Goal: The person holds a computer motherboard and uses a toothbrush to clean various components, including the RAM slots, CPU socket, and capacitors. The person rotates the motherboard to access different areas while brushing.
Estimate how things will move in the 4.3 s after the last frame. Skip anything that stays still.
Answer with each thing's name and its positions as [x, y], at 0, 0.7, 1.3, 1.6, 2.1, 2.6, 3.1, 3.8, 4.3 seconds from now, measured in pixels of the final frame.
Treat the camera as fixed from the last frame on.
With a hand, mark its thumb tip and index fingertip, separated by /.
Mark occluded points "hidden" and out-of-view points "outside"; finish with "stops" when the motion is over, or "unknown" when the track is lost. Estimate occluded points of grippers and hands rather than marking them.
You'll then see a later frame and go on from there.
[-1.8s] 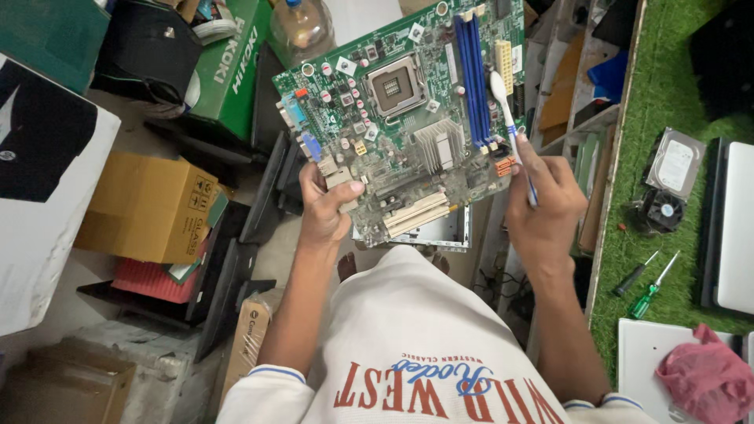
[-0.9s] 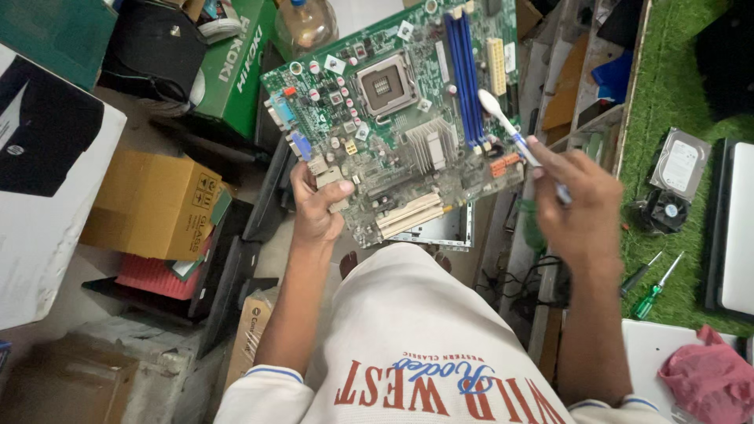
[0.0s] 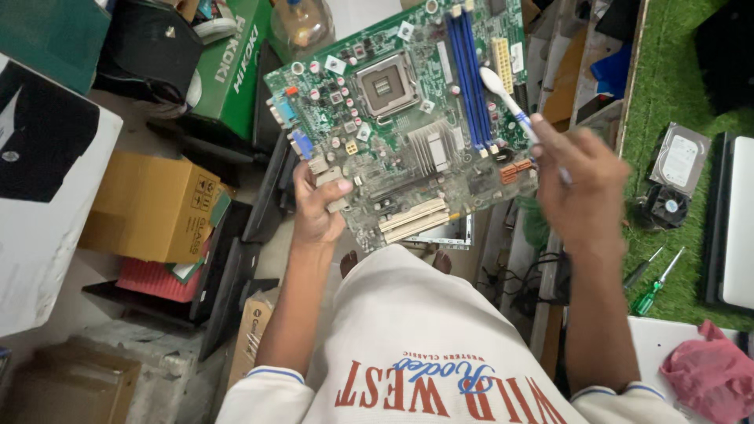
green computer motherboard: [406, 118] [392, 101] [412, 117] [422, 124] [421, 120] [419, 115] [406, 106] [392, 111] [400, 117]
white and blue toothbrush: [527, 126] [515, 137] [511, 109] [523, 103] [527, 124] [518, 110] [522, 128] [545, 124] [507, 131]
left hand: [345, 185]/[338, 148] [339, 179]/[325, 139] [353, 187]/[347, 151] [359, 190]/[353, 154] [362, 190]/[355, 153] [361, 190]/[352, 153] [348, 182]/[341, 143] [324, 177]/[318, 135] [341, 179]/[330, 142]
right hand: [538, 146]/[529, 122] [521, 166]/[524, 137] [514, 143]/[520, 109] [527, 140]/[533, 106] [527, 160]/[537, 125] [519, 149]/[528, 115] [532, 157]/[531, 124] [576, 144]/[555, 118] [512, 161]/[512, 131]

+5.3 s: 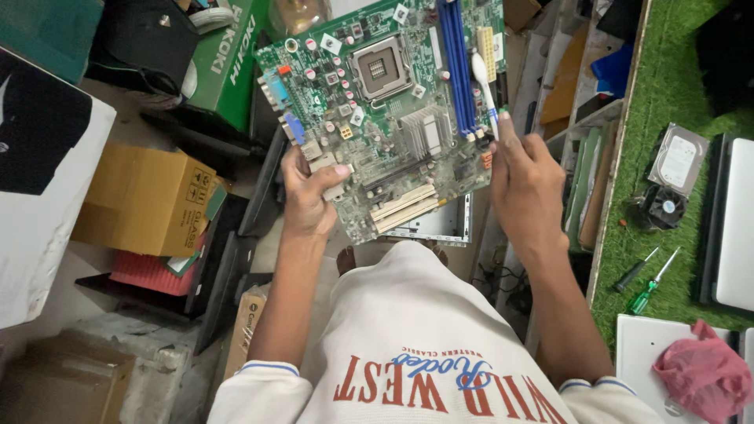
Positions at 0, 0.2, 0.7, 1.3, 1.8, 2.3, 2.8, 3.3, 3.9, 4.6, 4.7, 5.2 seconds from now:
green computer motherboard: [395, 104] [388, 100] [394, 103] [411, 130] [423, 146] [437, 125] [419, 123] [417, 119] [389, 98] [403, 100] stops
white and blue toothbrush: [494, 117] [493, 129] [506, 116] [579, 104] [556, 123] [566, 135] [533, 171] [521, 189] [522, 185] [510, 178] [517, 183] [512, 177]
left hand: [342, 170]/[329, 131] [334, 169]/[323, 130] [337, 167]/[328, 129] [317, 172]/[327, 133] [284, 134]/[336, 124] [374, 220]/[378, 177] [377, 211]/[371, 182] [379, 211]/[369, 178] [367, 201]/[354, 169] [365, 199]/[353, 166] [363, 201]/[353, 165] [358, 193]/[348, 157]
right hand: [496, 152]/[499, 121] [498, 156]/[501, 122] [515, 145]/[511, 114] [565, 138]/[539, 136] [506, 169]/[498, 159] [503, 164]/[498, 149] [544, 176]/[546, 184] [530, 196]/[534, 199] [534, 198]/[540, 200] [525, 185]/[531, 184] [531, 190]/[531, 188] [528, 182]/[529, 178]

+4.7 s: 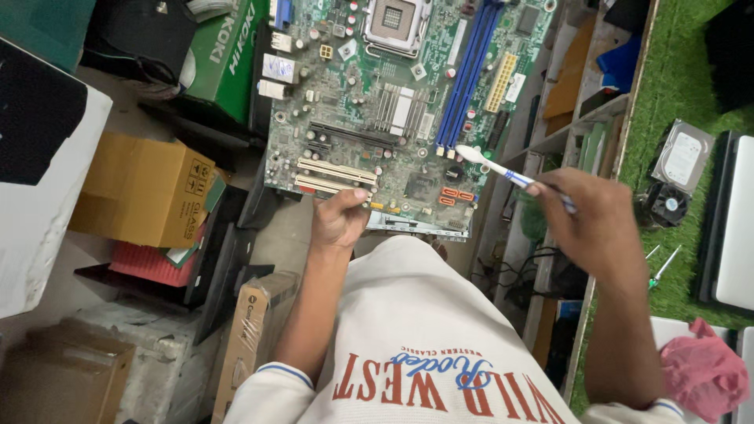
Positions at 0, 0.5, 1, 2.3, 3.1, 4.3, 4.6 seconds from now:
green computer motherboard: [404, 94] [402, 89] [405, 88] [398, 74] [404, 75] [385, 68] [384, 69]
white and blue toothbrush: [520, 179] [515, 172] [521, 170] [524, 167] [528, 162] [479, 170] [481, 177]
left hand: [361, 195]/[350, 158] [356, 187]/[345, 149] [355, 185]/[343, 143] [351, 175]/[340, 136] [354, 175]/[341, 134] [374, 196]/[360, 162] [375, 201]/[360, 172]
right hand: [535, 186]/[534, 184] [531, 178]/[532, 173] [532, 175]/[528, 175] [548, 174]/[542, 175] [545, 168]/[546, 170] [485, 191]/[473, 197] [486, 194]/[473, 204]

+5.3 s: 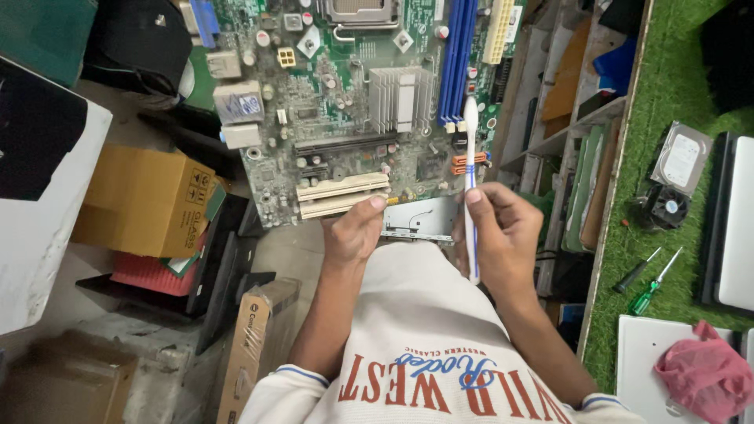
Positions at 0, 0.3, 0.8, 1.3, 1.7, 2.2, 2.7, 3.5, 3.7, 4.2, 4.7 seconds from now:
green computer motherboard: [375, 71] [357, 55] [424, 90] [435, 108] [432, 79] [446, 42] [445, 40] [444, 35] [443, 35] [447, 38] [439, 35]
white and blue toothbrush: [471, 186] [467, 217] [602, 109] [579, 160] [548, 192] [461, 221] [468, 224] [437, 236] [476, 210] [458, 224] [473, 217]
left hand: [377, 200]/[358, 174] [368, 189]/[347, 154] [328, 150]/[340, 116] [369, 135]/[385, 119] [356, 119]/[385, 96] [354, 86]/[369, 69] [349, 81]/[361, 65] [354, 77]/[368, 56] [354, 78]/[364, 58] [358, 81]/[369, 62] [353, 90]/[366, 63]
right hand: [472, 190]/[460, 205] [475, 230]/[458, 239] [613, 120]/[559, 110] [544, 141]/[537, 133] [555, 192]/[519, 201] [459, 221]/[457, 220] [470, 224]/[461, 223] [441, 238]/[439, 233] [476, 214]/[474, 210] [456, 227]/[453, 226] [470, 216]/[463, 212]

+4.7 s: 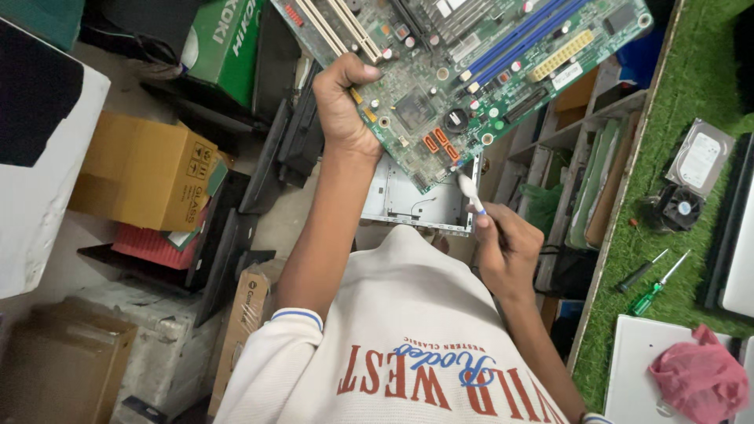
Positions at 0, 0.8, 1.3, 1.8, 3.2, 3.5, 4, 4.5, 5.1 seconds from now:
green computer motherboard: [463, 14] [435, 24] [445, 26] [448, 27] [433, 15] [436, 17] [448, 15] [442, 15] [446, 21]
white and blue toothbrush: [483, 213] [477, 217] [469, 217] [452, 222] [485, 218] [464, 206] [473, 205] [488, 215] [496, 233]
left hand: [365, 71]/[380, 41] [374, 76]/[376, 58] [382, 88]/[383, 72] [392, 90]/[389, 59] [378, 89]/[380, 79] [379, 88]/[377, 82] [383, 89]/[385, 72] [380, 85]/[388, 50] [383, 84]/[387, 69]
right hand: [480, 212]/[473, 207] [480, 224]/[478, 214] [473, 221]/[475, 210] [454, 225]/[455, 218] [480, 224]/[480, 221] [466, 221]/[471, 212] [476, 214]/[480, 203] [485, 223]/[490, 210] [492, 239]/[497, 224]

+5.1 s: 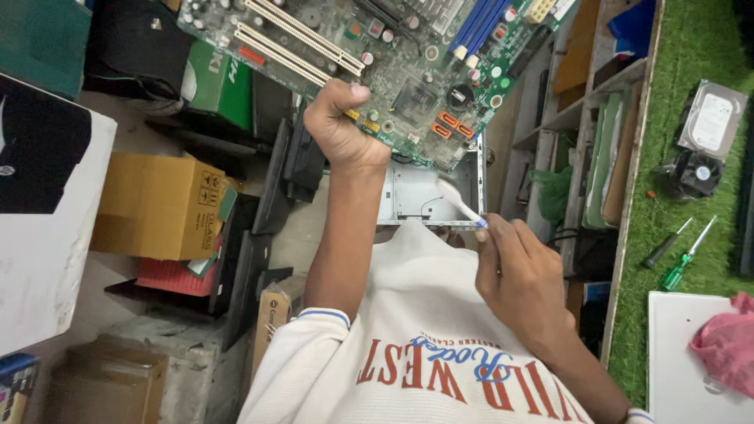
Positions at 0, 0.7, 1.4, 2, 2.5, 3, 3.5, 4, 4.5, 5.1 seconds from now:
green computer motherboard: [405, 21] [408, 19] [416, 27] [422, 31] [427, 29] [430, 24] [426, 27] [449, 39] [467, 29] [373, 27]
white and blue toothbrush: [483, 223] [469, 218] [483, 216] [477, 213] [483, 229] [495, 215] [495, 201] [567, 93] outside [516, 172]
left hand: [353, 91]/[355, 75] [350, 91]/[356, 53] [364, 87]/[364, 60] [382, 77]/[366, 41] [366, 85]/[368, 49] [367, 112]/[363, 93] [366, 117]/[362, 108] [383, 126]/[390, 89] [414, 163]/[410, 123] [393, 157]/[366, 116]
right hand: [480, 229]/[482, 214] [468, 223]/[473, 210] [485, 223]/[482, 219] [479, 216]/[477, 214] [488, 233]/[487, 229] [495, 222]/[502, 216] [500, 217]/[503, 209] [547, 101]/[519, 93] [585, 29]/[571, 23] [520, 175]/[501, 171]

